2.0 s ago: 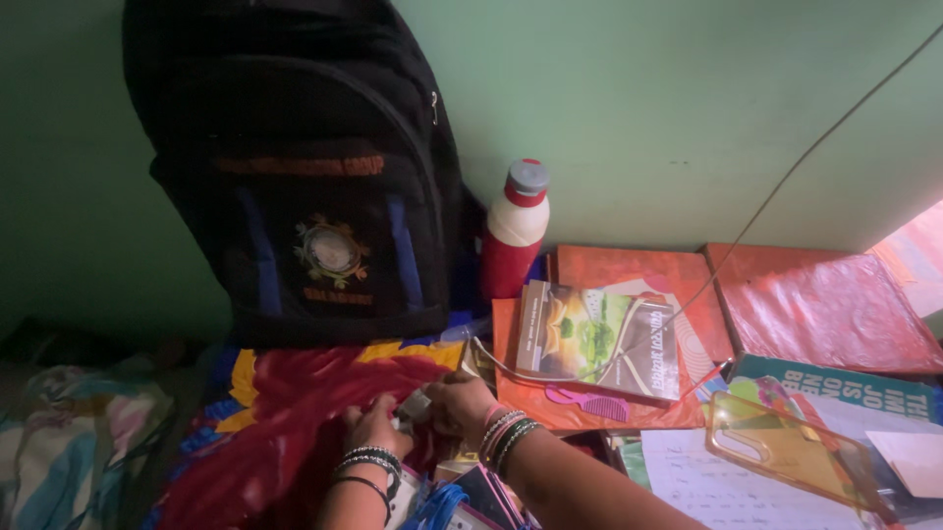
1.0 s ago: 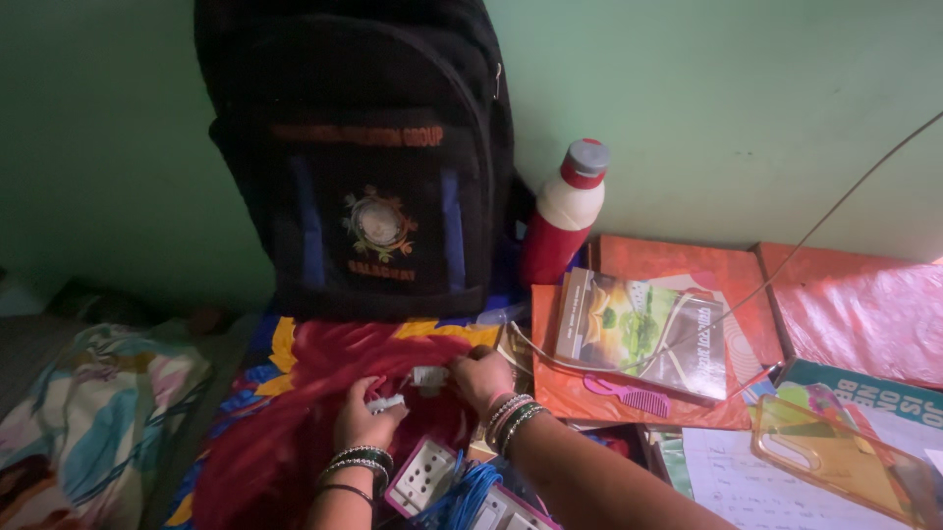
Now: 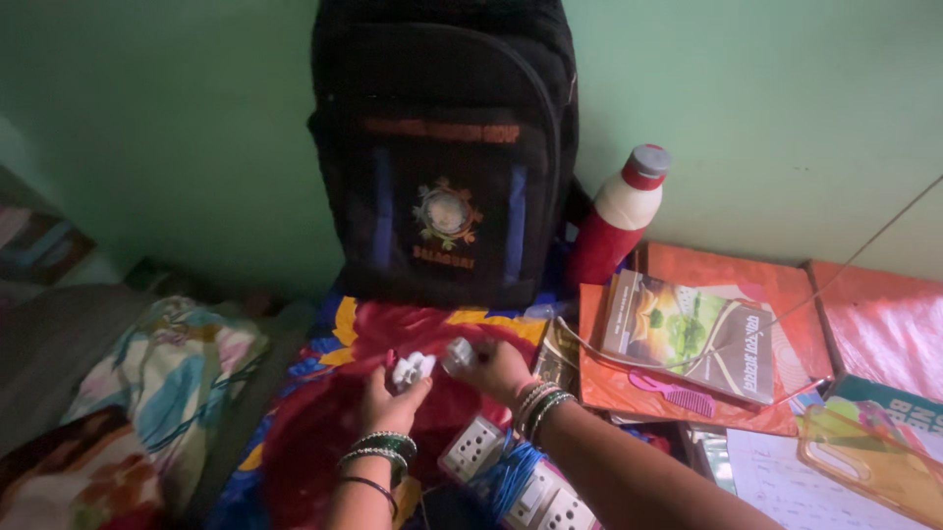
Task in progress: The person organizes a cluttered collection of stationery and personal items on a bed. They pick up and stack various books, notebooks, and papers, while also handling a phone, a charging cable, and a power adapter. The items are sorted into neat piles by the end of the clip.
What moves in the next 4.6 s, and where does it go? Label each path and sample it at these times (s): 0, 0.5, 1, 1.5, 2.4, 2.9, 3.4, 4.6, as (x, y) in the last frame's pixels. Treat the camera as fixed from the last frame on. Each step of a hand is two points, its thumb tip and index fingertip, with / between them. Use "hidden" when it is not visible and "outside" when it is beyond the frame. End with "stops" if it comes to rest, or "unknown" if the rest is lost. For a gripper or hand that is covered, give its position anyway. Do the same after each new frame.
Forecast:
white medicine strip: (413, 370) (386, 371) (375, 391) (341, 434) (296, 458) hidden hidden hidden
silver medicine blister strip: (460, 355) (429, 349) (406, 383) (380, 412) hidden hidden hidden hidden
pink comb: (673, 393) (673, 393) (673, 393) (673, 393) (673, 393) (673, 393) (673, 393) (635, 402)
left hand: (426, 382)/(402, 365) (367, 359)/(388, 359) (348, 379)/(369, 373) (350, 407)/(367, 406) (315, 445)/(278, 434) (324, 443)/(321, 416) (340, 478)/(339, 407) (613, 420)/(622, 377)
right hand: (450, 370)/(460, 358) (427, 363)/(429, 359) (397, 398)/(397, 398) (384, 418)/(386, 435) (379, 385)/(362, 423) (324, 432)/(332, 416) (356, 450)/(358, 404) (656, 412)/(647, 401)

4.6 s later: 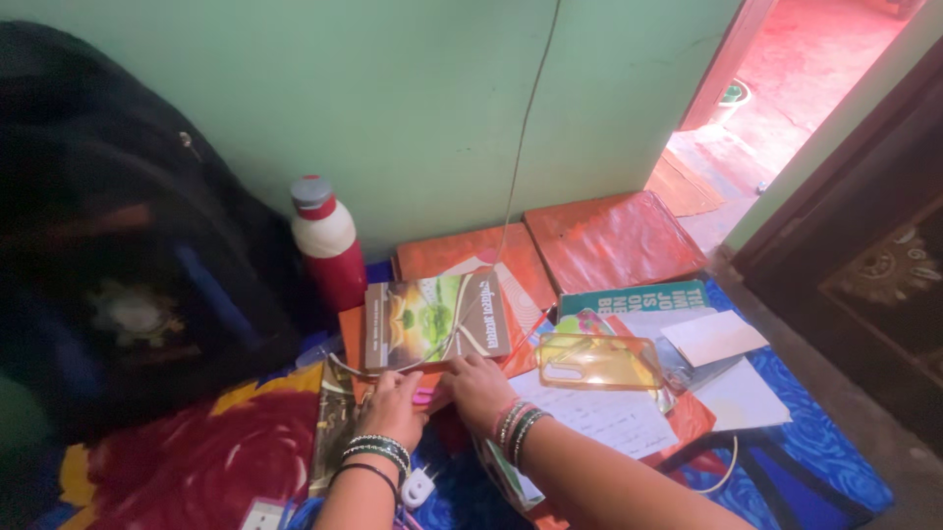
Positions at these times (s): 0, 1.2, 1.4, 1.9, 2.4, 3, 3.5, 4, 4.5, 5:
pink comb: (423, 396) (169, 518) (162, 507) (175, 529) (175, 529) (175, 529) (175, 529) (175, 529) (175, 529) hidden
white charging cable: (504, 236) (504, 236) (504, 236) (504, 236) (504, 236) (504, 236) (502, 243) (503, 235) (404, 216) (457, 200)
left hand: (422, 418)/(418, 375) outside/(158, 509) (169, 520)/(162, 500) (255, 442)/(211, 410) (426, 387)/(401, 334) (431, 373)/(413, 342) (433, 373)/(418, 346) (428, 368)/(418, 367) (329, 343)/(320, 359) (340, 289)/(336, 297)
right hand: (452, 393)/(445, 386) (274, 471)/(268, 450) (270, 478)/(273, 468) (343, 406)/(340, 389) (471, 364)/(463, 329) (476, 354)/(463, 333) (476, 367)/(466, 332) (473, 355)/(467, 332) (474, 361)/(466, 340) (472, 365)/(461, 346)

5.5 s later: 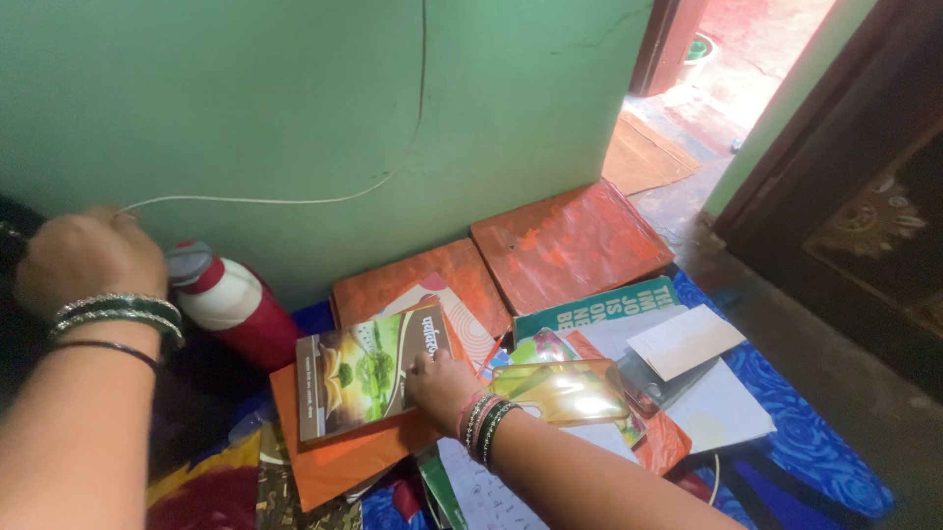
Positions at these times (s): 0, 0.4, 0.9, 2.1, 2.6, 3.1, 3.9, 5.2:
white charging cable: (354, 194) (367, 211) (382, 213) (395, 215) stops
brown textbook with green tree cover: (373, 371) (373, 371) (373, 371) (374, 374) (378, 371) (370, 357) (354, 309) (418, 405)
left hand: (130, 222)/(118, 237) (208, 223)/(172, 241) (180, 223)/(151, 250) (348, 395)/(308, 423) (342, 395)/(323, 423) (308, 356)/(309, 357) (316, 321)/(321, 324) (358, 372)/(360, 390)
right hand: (426, 399)/(418, 383) (421, 390)/(417, 379) (415, 392)/(417, 381) (426, 369)/(450, 337) (420, 342)/(449, 316) (417, 296)/(413, 296) (450, 270)/(474, 263) (425, 363)/(433, 328)

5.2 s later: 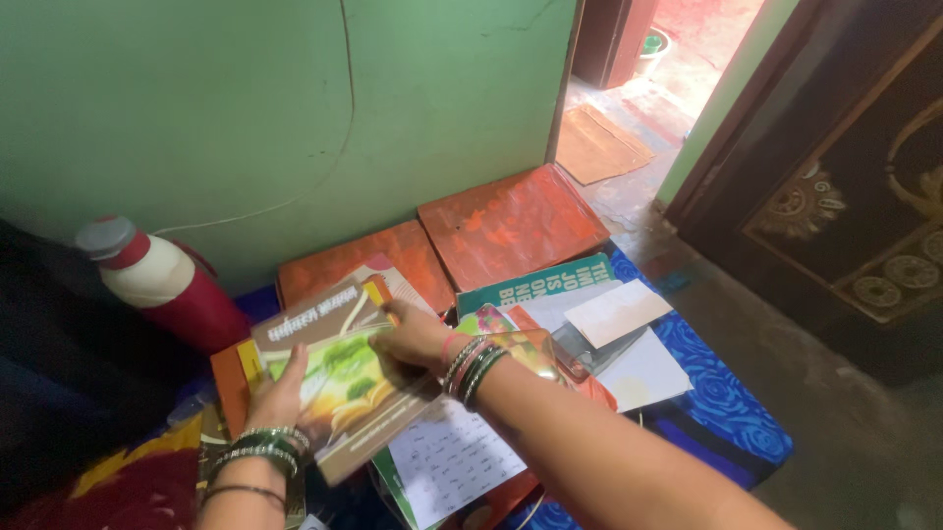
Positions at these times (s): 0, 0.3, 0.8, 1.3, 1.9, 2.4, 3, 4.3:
brown textbook with green tree cover: (351, 377) (371, 451) (409, 484) stops
yellow and white book: (317, 319) (317, 319) (317, 319) (312, 348) (335, 334) (302, 345) (241, 366) (165, 529)
left hand: (300, 348)/(306, 366) (285, 426)/(297, 442) (342, 482)/(323, 508) (306, 384)/(261, 394) (294, 373)/(289, 376) (267, 320)/(278, 322) (184, 311)/(176, 326) (170, 517)/(142, 529)
right hand: (367, 339)/(379, 305) (389, 402)/(371, 377) (397, 414)/(389, 411) (393, 335)/(417, 318) (405, 335)/(421, 329) (310, 290)/(325, 236) (321, 291)/(314, 276) (241, 475)/(236, 436)

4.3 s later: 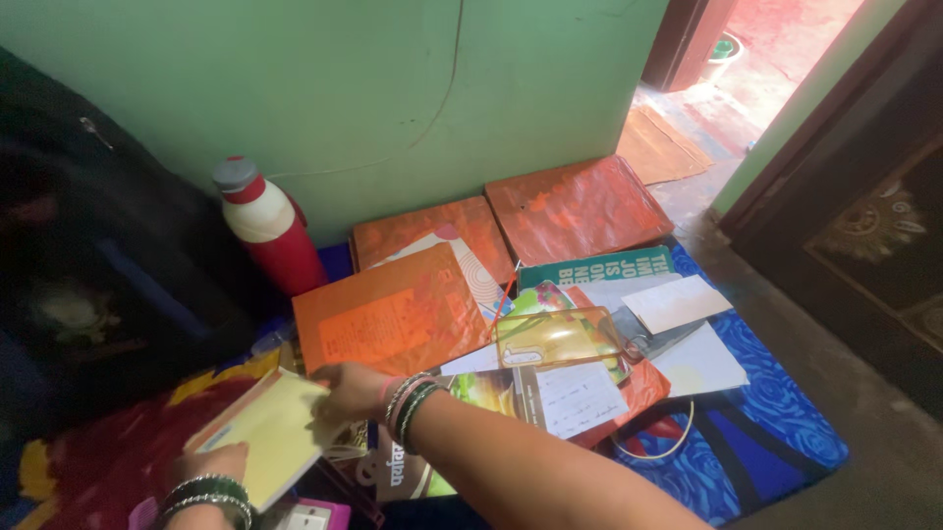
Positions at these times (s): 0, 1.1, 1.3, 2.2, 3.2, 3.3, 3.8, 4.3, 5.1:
yellow and white book: (265, 437) (322, 451) stops
bright orange covered notebook: (389, 317) (398, 329) (392, 329) (263, 309) (250, 436) (253, 428) stops
A4 assignment notebook: (460, 265) (460, 265) (460, 265) (460, 265) (460, 265) (417, 311) (424, 318) (441, 274) (443, 255)
thin red pen: (505, 299) (505, 299) (505, 299) (505, 299) (505, 299) (505, 299) (505, 299) (505, 299) (476, 286)
left hand: (243, 450)/(219, 458) (343, 357)/(319, 374) (327, 360)/(309, 383) (156, 309)/(155, 336) (323, 353)/(299, 339) (353, 348)/(334, 334) (379, 349)/(337, 347) (393, 325)/(358, 343) (386, 307)/(368, 302)
right hand: (315, 414)/(309, 381) (454, 314)/(475, 310) (449, 308)/(461, 298) (371, 281)/(368, 264) (445, 302)/(459, 281) (467, 297)/(484, 282) (475, 305)/(496, 281) (500, 279)/(502, 268) (505, 254)/(520, 241)

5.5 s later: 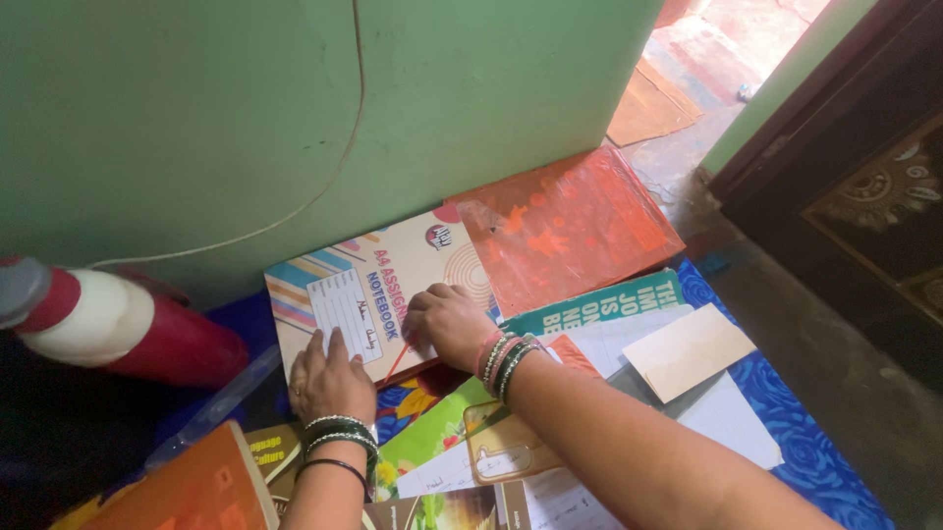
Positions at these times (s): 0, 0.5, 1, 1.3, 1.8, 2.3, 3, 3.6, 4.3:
bright orange covered notebook: (189, 489) (189, 489) outside outside (187, 507) (259, 431) (371, 278) (373, 297) (369, 290)
thin red pen: (399, 356) (379, 424) (386, 421) (389, 419) (389, 419) hidden hidden hidden hidden
left hand: (358, 358)/(338, 329) (342, 369)/(327, 357) (258, 479)/(206, 470) (179, 513)/(121, 507) outside (141, 489)/(154, 497) (312, 332)/(279, 301) (332, 368)/(310, 334) (349, 381)/(293, 332)
right hand: (425, 339)/(412, 337) (409, 408)/(404, 404) (332, 458)/(325, 430) (255, 510)/(289, 457) (234, 499)/(242, 489) (346, 413)/(344, 374) (464, 270)/(465, 239) (463, 323)/(458, 283) (422, 346)/(399, 303)

